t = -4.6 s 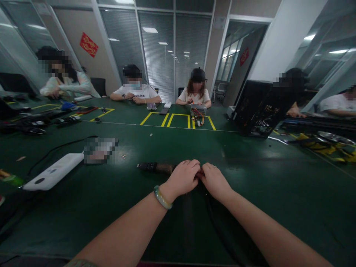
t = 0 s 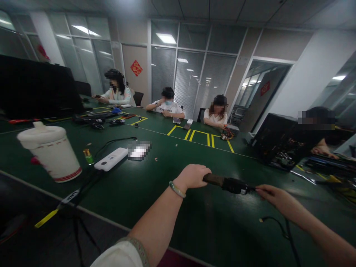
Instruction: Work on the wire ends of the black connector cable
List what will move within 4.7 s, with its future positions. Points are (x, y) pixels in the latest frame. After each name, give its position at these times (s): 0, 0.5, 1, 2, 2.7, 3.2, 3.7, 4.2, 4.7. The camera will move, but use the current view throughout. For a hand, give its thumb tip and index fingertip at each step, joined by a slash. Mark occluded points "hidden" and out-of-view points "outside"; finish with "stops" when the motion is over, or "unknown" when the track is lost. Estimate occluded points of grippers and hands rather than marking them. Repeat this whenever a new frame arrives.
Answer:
black cable with cylindrical connector: (219, 181) (199, 174) (195, 172) (191, 186) (193, 176) stops
left hand: (210, 183)/(209, 176) (197, 179)/(195, 170) (218, 187)/(216, 171) (227, 196)/(222, 185) (220, 190)/(219, 180) (223, 190)/(223, 187) stops
right hand: (258, 191)/(254, 191) (230, 185)/(229, 183) (236, 217)/(233, 212) (232, 205)/(230, 203) (230, 193)/(230, 196) (230, 191)/(230, 194) (228, 194)/(228, 197) (228, 193)/(227, 195) (227, 192)/(225, 193)

